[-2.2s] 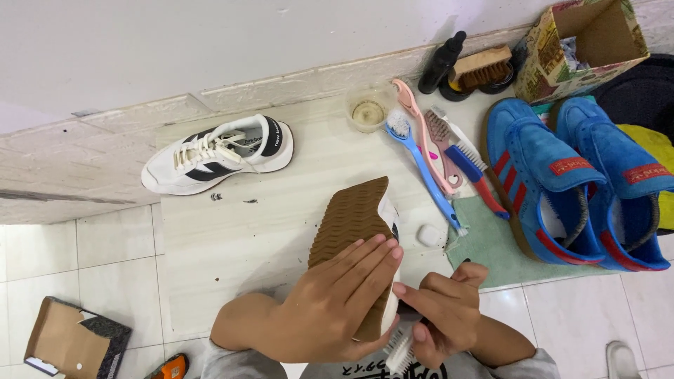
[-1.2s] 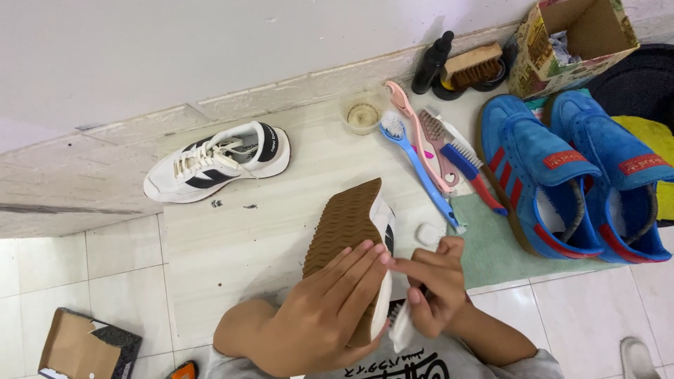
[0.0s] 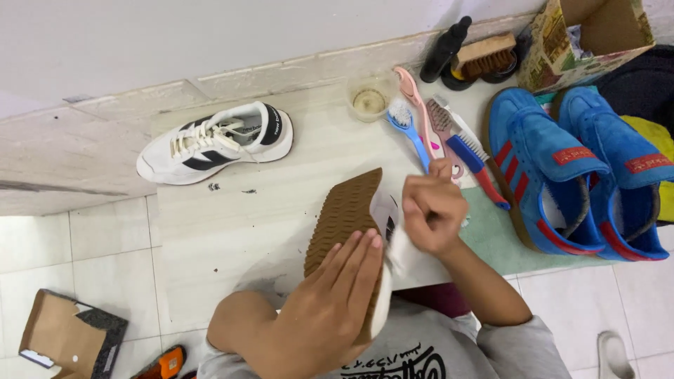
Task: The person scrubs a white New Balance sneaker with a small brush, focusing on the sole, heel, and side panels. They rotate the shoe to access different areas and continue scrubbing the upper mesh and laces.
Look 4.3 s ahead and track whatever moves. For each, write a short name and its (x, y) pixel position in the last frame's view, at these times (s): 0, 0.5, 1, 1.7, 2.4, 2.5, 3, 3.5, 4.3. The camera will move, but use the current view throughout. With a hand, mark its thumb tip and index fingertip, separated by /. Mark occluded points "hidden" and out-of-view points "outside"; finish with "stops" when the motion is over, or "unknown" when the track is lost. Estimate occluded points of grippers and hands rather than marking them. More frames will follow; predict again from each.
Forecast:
small white brush with black handle: (400, 246) (396, 265) (396, 286) (385, 238) (370, 336) (366, 341) (365, 341) (370, 319) (365, 338)
left hand: (371, 311)/(380, 247) (366, 307)/(375, 240) (377, 301)/(381, 243) (356, 315)/(356, 241) (352, 309)/(353, 236) (355, 308)/(351, 235) (353, 303)/(353, 235) (359, 305)/(353, 235) (350, 299)/(350, 235)
right hand: (405, 195)/(433, 221) (391, 215)/(415, 237) (390, 240)/(417, 256) (399, 200)/(414, 219) (377, 311)/(364, 267) (374, 317)/(359, 272) (375, 322)/(355, 288) (381, 290)/(368, 248) (373, 311)/(355, 279)

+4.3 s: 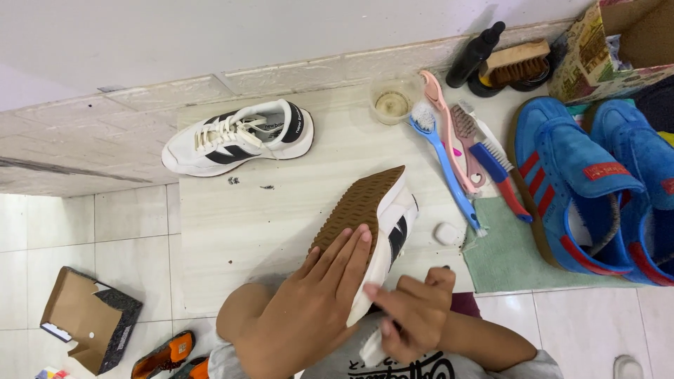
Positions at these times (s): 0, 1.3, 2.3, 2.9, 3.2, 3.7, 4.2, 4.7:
white New Balance sneaker: (370, 230) (349, 193) (354, 230) (339, 218) (339, 216) (347, 216) (344, 214) (341, 210)
small white brush with black handle: (376, 344) (417, 287) (418, 302) (417, 276) (417, 272) (420, 275) (416, 275) (410, 259)
left hand: (362, 303)/(366, 240) (233, 127)/(265, 103) (371, 268)/(341, 226) (330, 228)/(325, 198) (329, 224)/(327, 199) (354, 249)/(331, 188) (342, 230)/(332, 191) (339, 215)/(332, 193)
right hand: (386, 318)/(369, 283) (408, 243)/(421, 186) (375, 258)/(378, 163) (383, 239)/(361, 135) (382, 232)/(362, 137) (384, 235)/(364, 141) (380, 233)/(363, 142) (372, 215)/(358, 139)

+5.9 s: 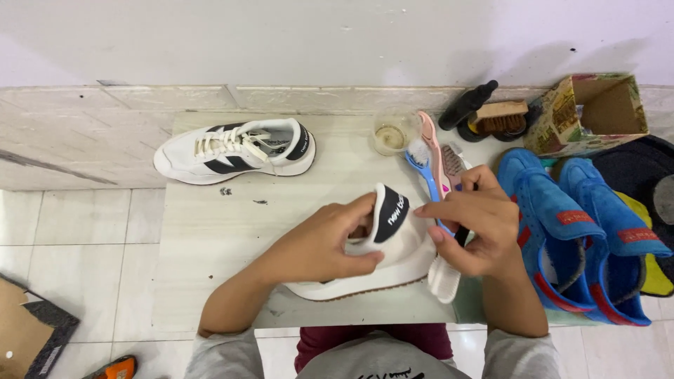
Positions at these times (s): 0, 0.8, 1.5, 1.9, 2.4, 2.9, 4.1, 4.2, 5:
white New Balance sneaker: (369, 261) (352, 293) (361, 302) (354, 292) stops
small white brush with black handle: (447, 272) (431, 258) (427, 236) (418, 243) (416, 231) (409, 256) (412, 264) (429, 231) (427, 231)
left hand: (379, 261)/(389, 221) (411, 252)/(403, 252) (416, 259)/(399, 265) (403, 239)/(384, 254) (398, 236)/(387, 250) (398, 241)/(389, 253) stops
right hand: (430, 231)/(420, 217) (438, 221)/(420, 231) (432, 213)/(426, 225) (415, 228)/(424, 232) (415, 198)/(430, 215) (411, 229)/(421, 247) (413, 235)/(426, 258) (438, 200)/(452, 226) (435, 196)/(452, 223)

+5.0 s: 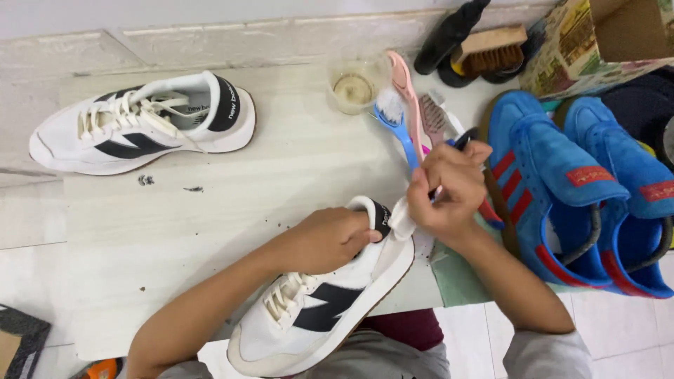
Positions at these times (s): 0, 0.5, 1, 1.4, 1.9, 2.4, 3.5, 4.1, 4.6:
white New Balance sneaker: (322, 295) (323, 298) (321, 297) (318, 296) (326, 296) (323, 294) (314, 275) stops
small white brush with black handle: (404, 216) (403, 228) (391, 254) (389, 245) (404, 227) (408, 215) (431, 206) (437, 201) (443, 192)
left hand: (370, 228)/(359, 244) (371, 231)/(358, 249) (374, 231)/(360, 247) (370, 228)/(355, 247) (371, 227)/(360, 245) (368, 229)/(356, 243) (363, 195)/(333, 213) (363, 197)/(342, 219) (365, 199)/(335, 216)
right hand: (413, 168)/(437, 202) (417, 182)/(428, 217) (395, 221)/(409, 244) (391, 226)/(406, 248) (411, 187)/(433, 215) (422, 174)/(428, 200) (396, 274)/(359, 240) (400, 266)/(362, 237) (401, 255)/(368, 221)

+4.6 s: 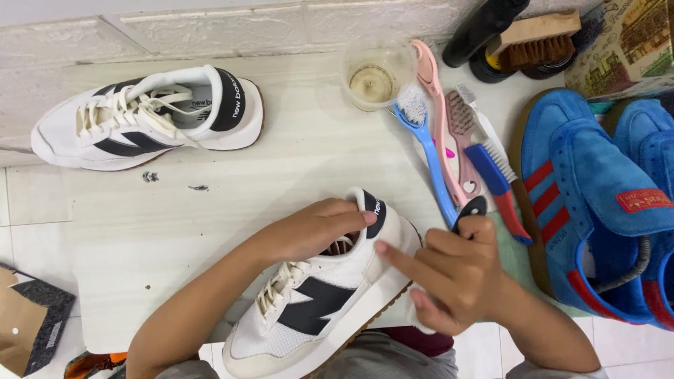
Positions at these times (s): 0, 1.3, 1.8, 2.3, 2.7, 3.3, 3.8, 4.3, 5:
white New Balance sneaker: (319, 295) (316, 294) (324, 305) (324, 313) (328, 315) (328, 312) (328, 332) (328, 329) (332, 322)
small white brush with black handle: (468, 219) (441, 238) (445, 246) (410, 269) (426, 246) (414, 260) (458, 303) (446, 356) (459, 334)
left hand: (378, 213)/(343, 230) (378, 250)/(385, 246) (382, 297)/(366, 266) (383, 296)/(370, 270) (383, 294)/(370, 270) (384, 298)/(372, 268) (372, 336)/(381, 307) (361, 343)/(345, 305) (361, 344)/(375, 305)
right hand: (414, 287)/(379, 244) (401, 318)/(368, 284) (453, 226)/(434, 228) (401, 249)/(410, 257) (427, 220)/(428, 225) (417, 240)/(420, 247) (472, 292)/(428, 250) (455, 352)/(402, 291) (442, 364)/(386, 314)

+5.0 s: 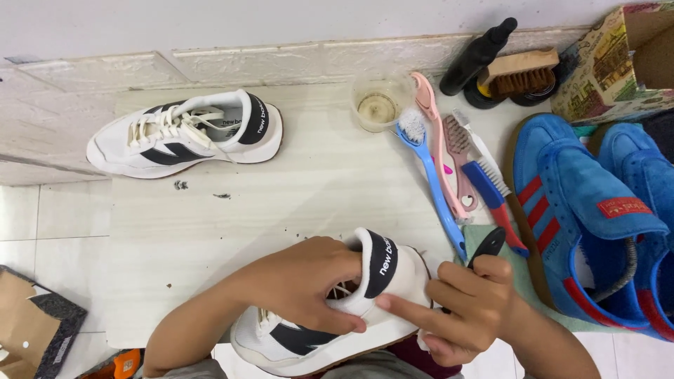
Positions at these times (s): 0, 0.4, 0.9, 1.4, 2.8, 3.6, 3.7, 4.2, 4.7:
white New Balance sneaker: (335, 307) (332, 289) (318, 275) (317, 276) (316, 262) (307, 269) (309, 267) (305, 274) (308, 265)
small white brush with black handle: (447, 311) (426, 331) (467, 261) (477, 255) (426, 279) (414, 282) (405, 305) (416, 298) (432, 257)
left hand: (361, 327)/(374, 295) (343, 317)/(346, 291) (359, 360)/(322, 306) (373, 294)/(313, 296) (406, 283)/(366, 296) (373, 281)/(332, 295) (379, 271)/(337, 286) (381, 287)/(347, 300) (406, 278)/(369, 292)
right hand: (431, 337)/(382, 295) (426, 339)/(393, 273) (400, 344)/(365, 302) (413, 336)/(388, 270) (429, 270)/(427, 267) (412, 263)/(417, 264) (411, 288)/(418, 282) (430, 240)/(437, 241) (439, 219)/(444, 232)

